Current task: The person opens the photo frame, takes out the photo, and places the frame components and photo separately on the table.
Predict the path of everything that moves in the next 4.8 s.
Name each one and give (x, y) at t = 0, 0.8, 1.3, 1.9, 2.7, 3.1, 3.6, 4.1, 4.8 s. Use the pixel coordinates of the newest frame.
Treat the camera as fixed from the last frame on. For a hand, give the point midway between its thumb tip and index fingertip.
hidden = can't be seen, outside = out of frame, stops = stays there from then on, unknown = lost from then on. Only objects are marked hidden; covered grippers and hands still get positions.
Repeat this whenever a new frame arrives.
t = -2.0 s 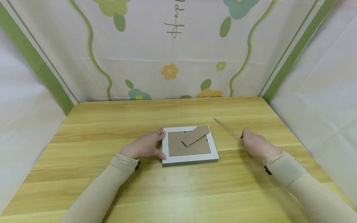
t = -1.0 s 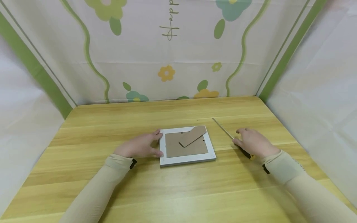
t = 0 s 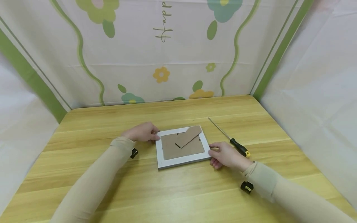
black and yellow handled screwdriver: (230, 139) (230, 139) (230, 139) (230, 139) (230, 139) (229, 139) (221, 121) (207, 135) (206, 139)
left hand: (157, 142) (159, 164) (166, 176) (164, 158) (165, 145) stops
right hand: (209, 150) (201, 127) (190, 126) (197, 123) (230, 138) (232, 144) (225, 124) (212, 136) (211, 140)

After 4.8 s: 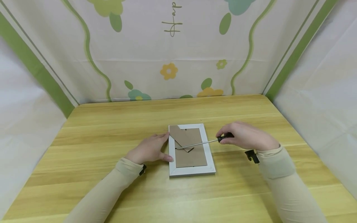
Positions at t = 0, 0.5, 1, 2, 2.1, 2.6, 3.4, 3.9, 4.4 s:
black and yellow handled screwdriver: (215, 141) (215, 141) (214, 140) (204, 132) (202, 131) (191, 130) (199, 128) (215, 138) (215, 144)
right hand: (220, 142) (219, 144) (218, 142) (214, 134) (212, 133) (199, 130) (207, 132) (219, 141) (220, 146)

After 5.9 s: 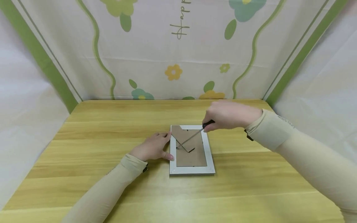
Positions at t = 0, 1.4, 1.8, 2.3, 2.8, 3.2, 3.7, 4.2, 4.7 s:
black and yellow handled screwdriver: (201, 129) (173, 130) (170, 131) (179, 123) (205, 108) (227, 117) (238, 131) (242, 138) (241, 142)
right hand: (210, 132) (174, 125) (173, 126) (187, 119) (212, 110) (233, 121) (243, 134) (245, 140) (244, 145)

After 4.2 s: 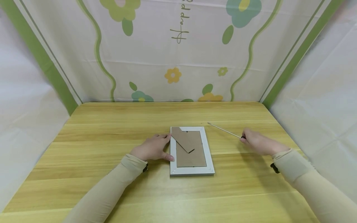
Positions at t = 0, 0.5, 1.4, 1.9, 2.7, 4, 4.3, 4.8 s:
black and yellow handled screwdriver: (240, 138) (239, 142) (239, 143) (244, 144) stops
right hand: (243, 140) (242, 146) (241, 147) (239, 145) (221, 149) (208, 168) (208, 167) (213, 159)

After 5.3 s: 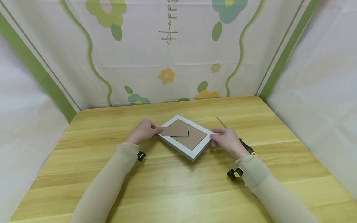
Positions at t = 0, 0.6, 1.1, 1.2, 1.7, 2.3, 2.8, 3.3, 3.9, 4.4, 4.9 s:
white photo frame: (185, 136) (185, 136) (187, 142) (187, 143) (189, 148) stops
black and yellow handled screwdriver: (239, 140) (239, 140) (239, 140) (239, 140) (239, 140) (239, 140) (239, 140) (239, 140) (239, 137) (238, 125) (225, 126)
left hand: (159, 134) (157, 146) (159, 164) (161, 166) (165, 172) (161, 154) (165, 145) stops
right hand: (211, 134) (209, 128) (206, 128) (205, 129) (205, 134) (214, 125) (233, 125) (235, 137) (241, 141) (241, 127) (228, 128)

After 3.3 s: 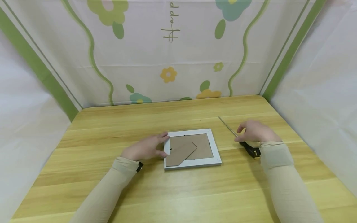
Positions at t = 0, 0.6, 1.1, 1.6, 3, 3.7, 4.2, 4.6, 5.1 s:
black and yellow handled screwdriver: (239, 139) (242, 137) (241, 125) (227, 126) (209, 140) stops
right hand: (237, 137) (244, 142) (244, 127) (230, 128) (211, 142) stops

